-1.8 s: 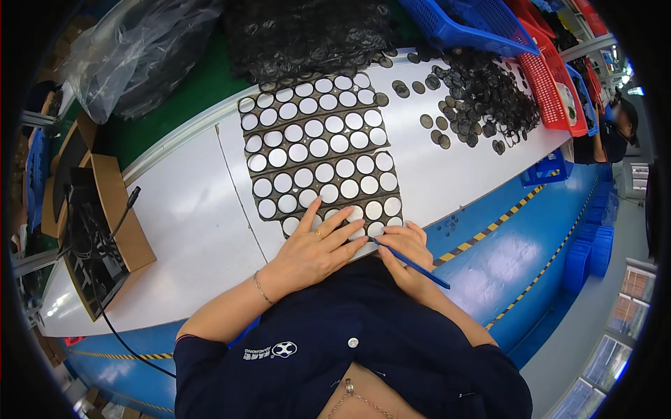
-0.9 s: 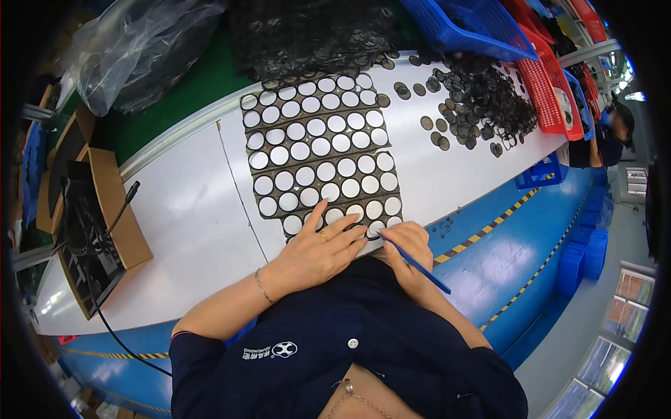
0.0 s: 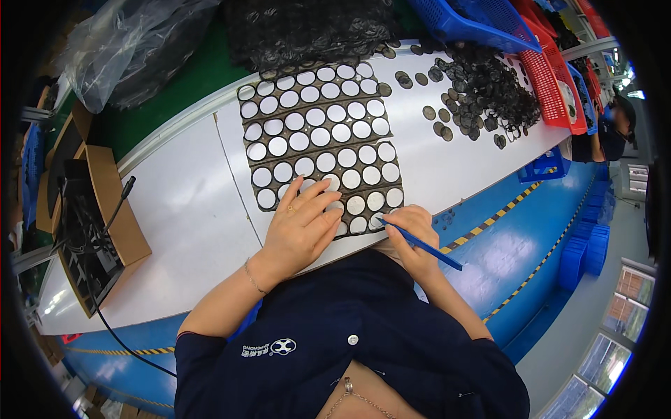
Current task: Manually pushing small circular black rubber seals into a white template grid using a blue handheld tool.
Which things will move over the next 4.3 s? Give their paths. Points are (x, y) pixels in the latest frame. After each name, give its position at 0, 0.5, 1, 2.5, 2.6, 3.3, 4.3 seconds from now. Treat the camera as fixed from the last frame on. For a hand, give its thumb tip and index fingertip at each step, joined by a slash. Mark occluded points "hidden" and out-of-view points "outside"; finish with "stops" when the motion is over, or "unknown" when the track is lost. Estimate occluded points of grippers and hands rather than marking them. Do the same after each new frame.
blue handheld tool: (421, 244) (402, 253) (396, 265) (422, 242) (422, 241) (417, 240) (409, 248)
left hand: (332, 222)/(340, 213) (330, 249)/(345, 237) (329, 250)/(346, 236) (298, 245)/(304, 238) (296, 245)/(300, 238) (352, 240)/(362, 223) (352, 240)/(363, 223)
right hand: (386, 229)/(386, 219) (365, 242)/(363, 233) (362, 240)/(359, 231) (394, 219)/(390, 206) (392, 219)/(389, 206) (379, 222)/(376, 210) (377, 224)/(373, 210)

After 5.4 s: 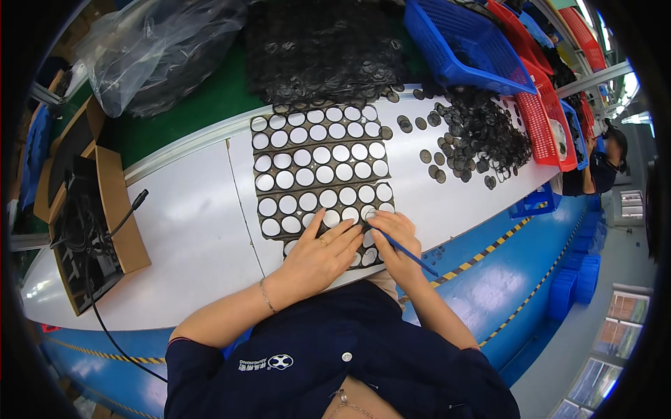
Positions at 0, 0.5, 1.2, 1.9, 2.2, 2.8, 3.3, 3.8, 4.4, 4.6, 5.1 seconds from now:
blue handheld tool: (405, 251) (426, 218) (403, 227) (408, 200) (401, 199) (403, 201) (391, 198) (398, 181) (393, 186) (420, 154) (396, 159)
left hand: (351, 257)/(359, 236) (350, 257)/(359, 237) (353, 242)/(360, 219) (351, 227)/(358, 202) (348, 215)/(353, 187) (348, 217)/(354, 189) (347, 216)/(353, 189) (346, 193)/(349, 164) (347, 197)/(350, 168) (345, 189)/(349, 163) (344, 176)/(348, 148)
right hand: (372, 234)/(370, 221) (402, 195)/(402, 182) (372, 213)/(369, 202) (382, 181)/(379, 171) (371, 186)/(367, 174) (369, 188)/(365, 178) (382, 167)/(381, 153) (366, 168)/(363, 158) (380, 153)/(379, 137) (392, 135)/(391, 126) (363, 148)/(361, 139)

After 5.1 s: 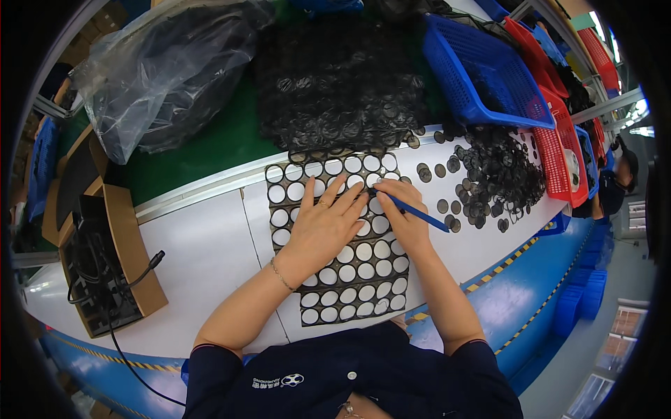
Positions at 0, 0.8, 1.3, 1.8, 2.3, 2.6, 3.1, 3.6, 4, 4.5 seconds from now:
blue handheld tool: (411, 209) (421, 196) (408, 193) (446, 178) (542, 94) (521, 80) (529, 83) (539, 98) (522, 92) (526, 90)
left hand: (359, 224)/(364, 197) (357, 211)/(359, 181) unknown
right hand: (378, 197)/(377, 187) (388, 175)/(384, 165) (374, 179)/(373, 169) (415, 152)/(415, 142) (508, 74)/(497, 68) (502, 62)/(491, 67) (501, 68)/(492, 68) (509, 75)/(501, 69) (492, 81)/(488, 81) (505, 74)/(495, 78)

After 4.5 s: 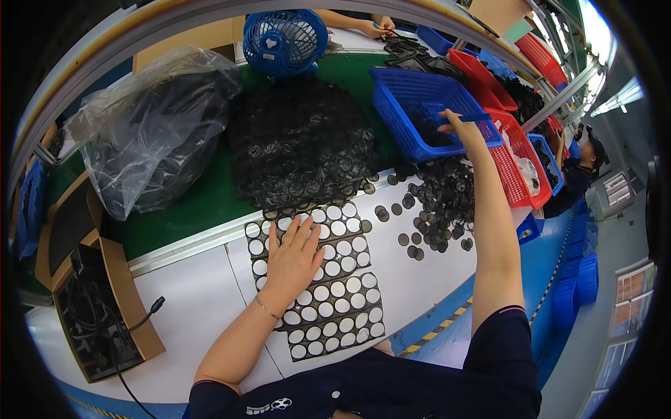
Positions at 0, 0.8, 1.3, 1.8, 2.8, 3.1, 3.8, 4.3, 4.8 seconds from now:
blue handheld tool: (469, 118) (357, 230) (357, 230) (339, 255) (348, 268) (391, 239) (357, 288) (375, 288) (359, 308)
left hand: (321, 251)/(316, 229) (321, 249)/(312, 226) (322, 248)/(313, 226) (322, 249)/(312, 227) (321, 250)/(311, 224) (322, 249)/(312, 223) (321, 247)/(312, 223) (316, 252)/(313, 229) (324, 308)/(323, 282)
right hand: (447, 109)/(440, 114) (326, 224)/(325, 217) (328, 224)/(326, 216) (321, 230)/(318, 217) (326, 249)/(324, 235) (359, 228)/(355, 215) (334, 269)/(329, 255) (347, 277)/(340, 266) (337, 283)/(333, 270)

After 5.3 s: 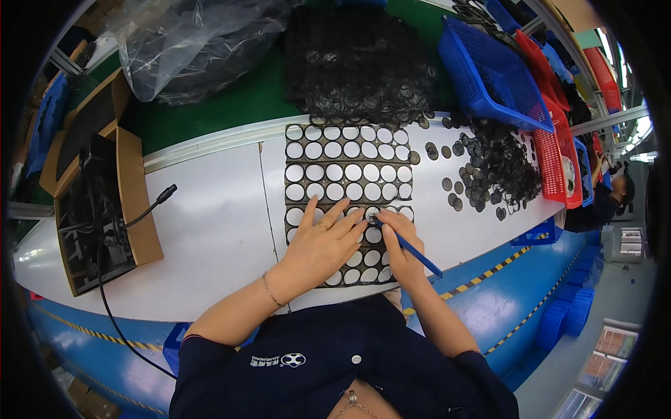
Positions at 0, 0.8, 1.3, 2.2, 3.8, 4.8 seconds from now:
blue handheld tool: (409, 247) (406, 252) (405, 252) (410, 267) (405, 290) (404, 306)
left hand: (354, 244)/(361, 223) (351, 247)/(359, 228) (351, 248)/(357, 228) (350, 260)/(359, 239) (345, 285)/(356, 269) (335, 295)/(354, 282)
right hand: (384, 228)/(379, 217) (377, 233)/(375, 221) (376, 232)/(373, 221) (383, 249)/(380, 237) (374, 275)/(371, 264) (375, 287)/(372, 274)

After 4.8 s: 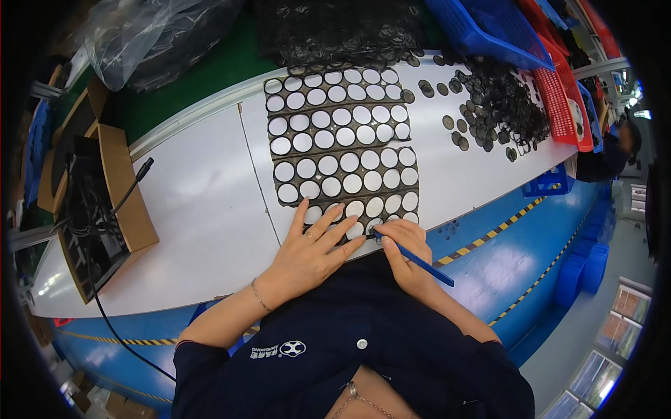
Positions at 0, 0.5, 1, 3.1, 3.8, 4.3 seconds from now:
blue handheld tool: (417, 261) (457, 226) (457, 191) (491, 186) (462, 212) (533, 35)
left hand: (342, 255)/(360, 238) (340, 254)/(358, 238) (340, 252)/(357, 237) (333, 248)/(350, 234) (277, 253)/(283, 231) (279, 249)/(280, 224)
right hand: (383, 241)/(378, 228) (429, 201)/(422, 189) (450, 162)/(452, 149) (472, 157)/(470, 146) (454, 176)/(457, 161) (510, 14)/(502, 14)

